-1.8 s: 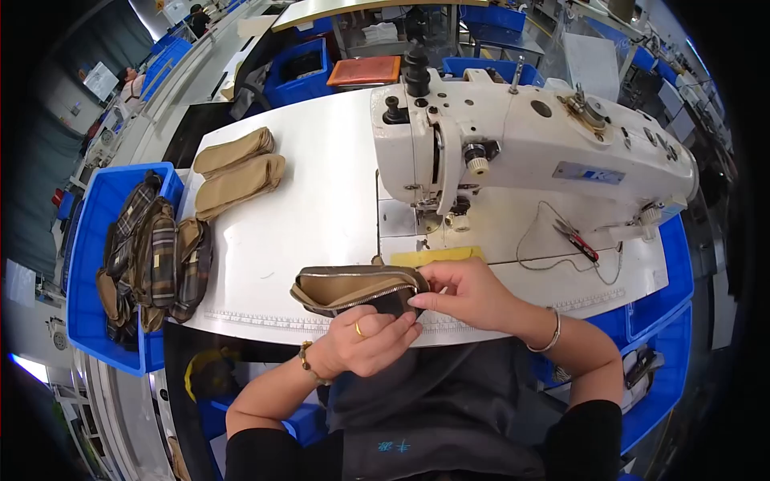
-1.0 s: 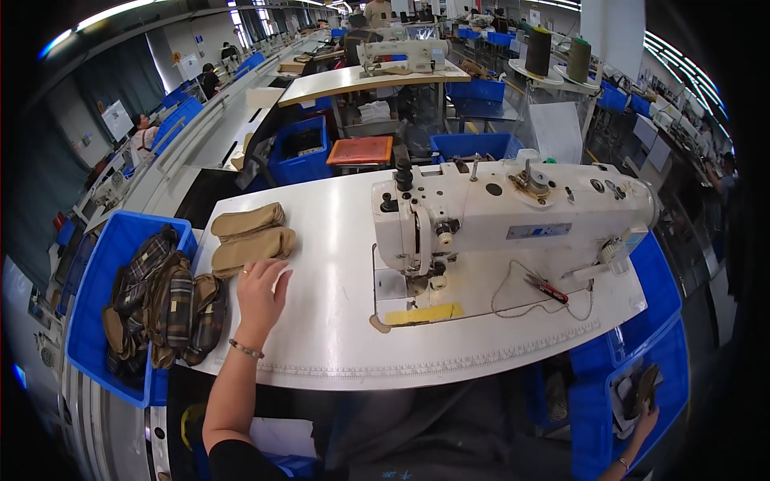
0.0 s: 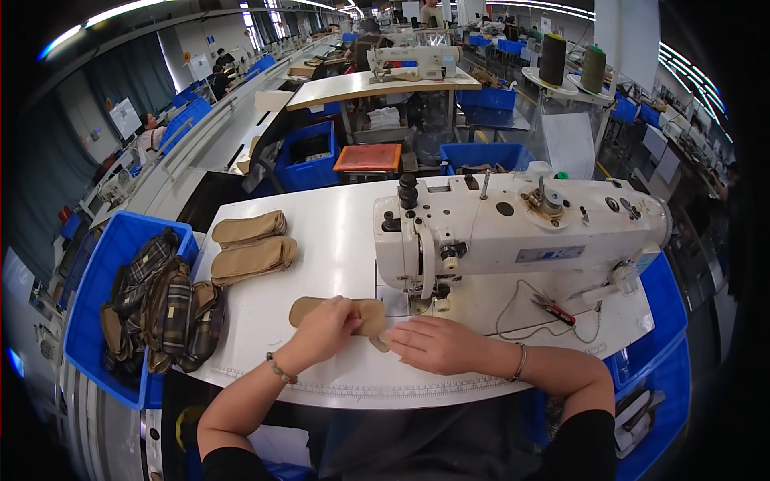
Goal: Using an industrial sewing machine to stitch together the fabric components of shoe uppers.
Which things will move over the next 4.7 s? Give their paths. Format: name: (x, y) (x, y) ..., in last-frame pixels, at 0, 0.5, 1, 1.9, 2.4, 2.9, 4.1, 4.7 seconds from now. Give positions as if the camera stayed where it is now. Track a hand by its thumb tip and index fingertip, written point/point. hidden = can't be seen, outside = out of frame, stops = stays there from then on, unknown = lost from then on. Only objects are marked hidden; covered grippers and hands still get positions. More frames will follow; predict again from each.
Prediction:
tan oval fabric piece: (337, 315) (357, 319) stops
dark plaid fabric shell with tan label: (176, 313) (176, 313) (176, 313) (188, 301) (382, 392) (424, 408) (380, 395) (383, 370)
left hand: (349, 318)/(343, 314) (373, 327)/(371, 320) (244, 323)/(234, 307) (188, 312)/(183, 309) (363, 402)/(360, 399) (394, 392)/(398, 404) (351, 378)/(359, 389) (349, 381)/(365, 380)
right hand: (408, 358)/(397, 343) (396, 364)/(385, 333) (403, 361)/(392, 330) (399, 360)/(387, 329) (397, 375)/(382, 371) (405, 403)/(408, 399) (411, 366)/(390, 346) (412, 359)/(399, 324)

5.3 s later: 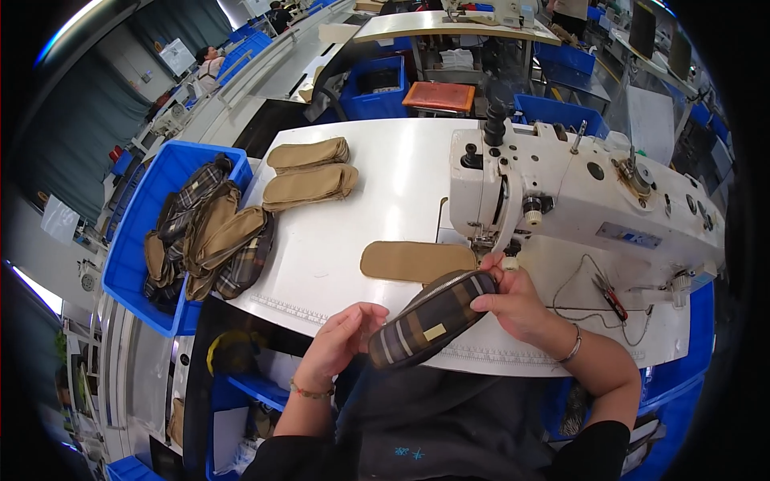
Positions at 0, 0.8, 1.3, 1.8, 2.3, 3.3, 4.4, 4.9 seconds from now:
dark plaid fabric shell with tan label: (432, 320) (422, 357) (441, 370) (444, 366) (450, 369) (419, 377) (453, 369) (449, 369)
left hand: (355, 307)/(383, 315) (372, 331)/(380, 344) (449, 347)/(444, 348) (452, 356)/(446, 354) (455, 351)/(456, 355) (392, 356)/(391, 359) (451, 376)/(442, 363) (453, 368)/(453, 357)
right hand: (473, 306)/(481, 268) (455, 363)/(454, 353) (447, 369)/(454, 359) (449, 363)/(456, 357) (454, 369)/(459, 359) (455, 387)/(460, 378) (448, 353)/(452, 352) (447, 353)/(451, 353)

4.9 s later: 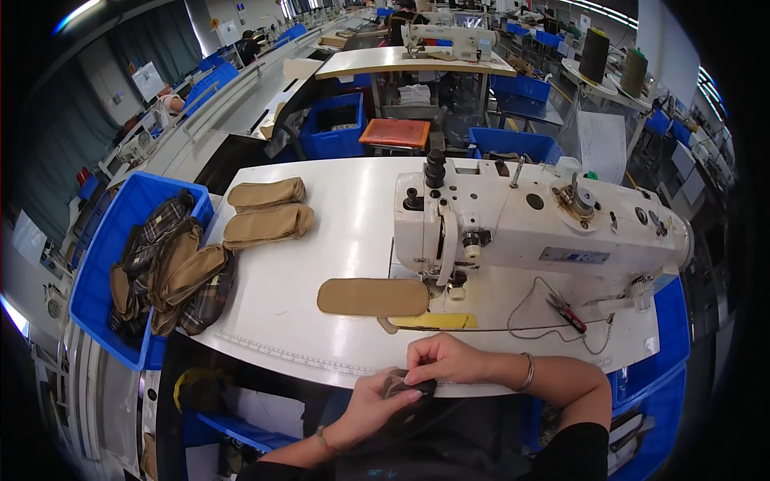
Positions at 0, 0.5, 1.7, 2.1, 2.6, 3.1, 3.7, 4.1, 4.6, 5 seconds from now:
tan oval fabric piece: (373, 297) (373, 297) hidden (356, 295) (353, 295) (365, 290) (364, 298) stops
dark plaid fabric shell with tan label: (411, 396) (401, 393) (362, 323) (357, 310) (353, 311) (364, 309) (360, 319) stops
left hand: (415, 395)/(414, 384) (402, 381)/(409, 372) (407, 299)/(400, 300) (408, 292)/(400, 294) (407, 297)/(401, 300) (419, 296)/(415, 296) (413, 299)/(411, 299) (412, 302)/(410, 296) (415, 296)/(413, 291) (413, 301)/(412, 300)
right hand: (407, 380)/(411, 380) (409, 372)/(412, 375) (408, 350)/(406, 316) (407, 357)/(405, 324) (407, 363)/(406, 328) (406, 370)/(406, 332) (410, 363)/(410, 336) (421, 353)/(415, 342) (425, 324)/(420, 317) (428, 338)/(423, 324)

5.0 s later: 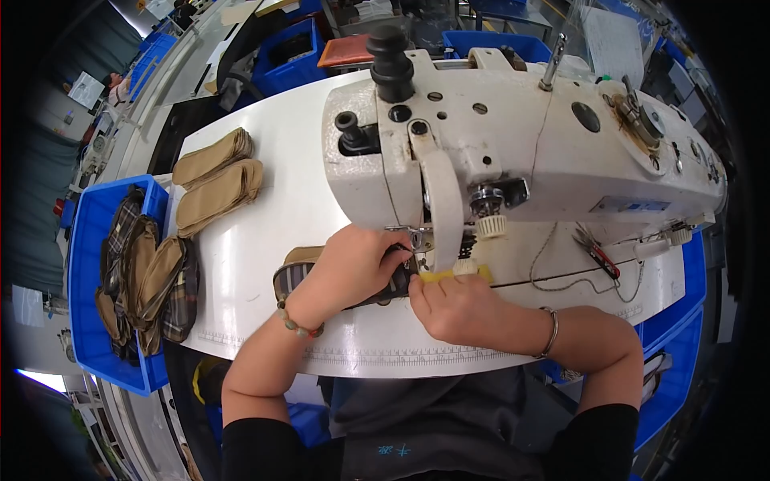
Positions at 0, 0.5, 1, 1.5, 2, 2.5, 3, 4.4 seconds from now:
tan oval fabric piece: (340, 262) (343, 262) (344, 261) (348, 236) (348, 229) (349, 234) (350, 227) (341, 214)
dark plaid fabric shell with tan label: (343, 283) (345, 281) (345, 279) (348, 254) (348, 247) (350, 252) (351, 244) (342, 225)
left hand: (406, 255)/(405, 253) (405, 254)/(401, 250) (398, 250)/(399, 235) (401, 205)/(412, 187) (396, 206)/(409, 190) (395, 253)/(403, 231) (405, 249)/(416, 231) (389, 245)/(397, 231)
right hand: (431, 298)/(423, 282) (433, 301)/(425, 284) (436, 299)/(423, 276) (439, 278)/(422, 252) (439, 263)/(422, 242) (432, 259)/(422, 245) (434, 247)/(430, 240) (419, 255)/(423, 236)

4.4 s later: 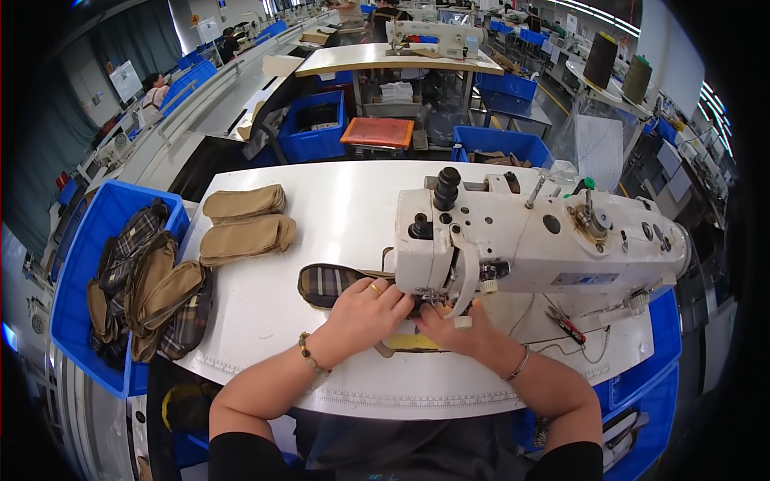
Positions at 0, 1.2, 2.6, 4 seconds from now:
tan oval fabric piece: (357, 279) (358, 300) (362, 287) (359, 292)
dark plaid fabric shell with tan label: (356, 289) (359, 296) (363, 310) (356, 311)
left hand: (394, 310)/(402, 299) (400, 312)/(398, 307) (166, 450)/(292, 465) (399, 316)/(407, 297)
right hand: (416, 321)/(422, 306) (423, 317)/(423, 313) (448, 298)/(440, 300) (431, 339)/(420, 325)

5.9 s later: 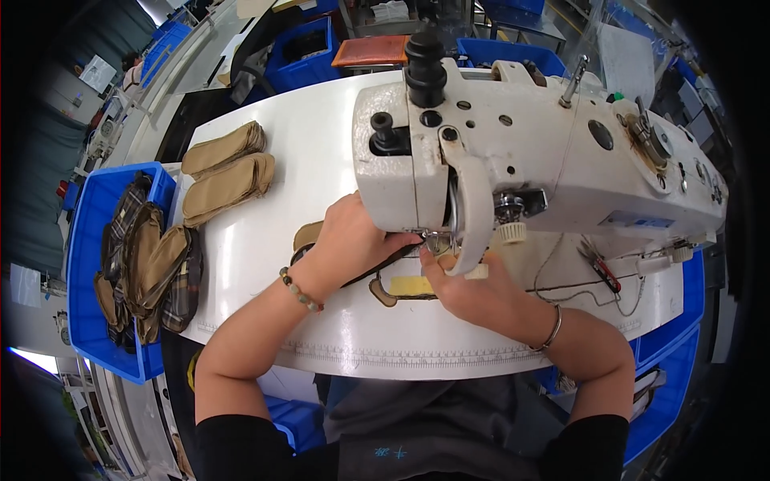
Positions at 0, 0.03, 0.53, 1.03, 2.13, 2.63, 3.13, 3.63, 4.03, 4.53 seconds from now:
tan oval fabric piece: (351, 238) (350, 239) hidden hidden hidden hidden hidden (364, 308) (365, 305) (363, 298)
dark plaid fabric shell with tan label: (355, 260) (354, 262) (362, 285) (363, 286) (361, 287) (361, 290) (367, 298) (394, 309) (385, 308) (385, 307)
left hand: (413, 241)/(414, 209) (414, 241)/(416, 209) (411, 243)/(413, 220) (409, 244)/(415, 224) (410, 244)/(410, 213) (400, 239)/(405, 211) (406, 242)/(407, 211) (407, 241)/(403, 212) (401, 238)/(397, 210) (388, 230)/(391, 214)
right hand: (454, 276)/(431, 257) (456, 276)/(431, 257) (441, 275)/(422, 250) (438, 281)/(416, 259) (437, 286)/(420, 256) (423, 281)/(411, 260) (425, 280)/(417, 263) (429, 281)/(425, 270) (419, 317)/(422, 308) (428, 324)/(435, 315)

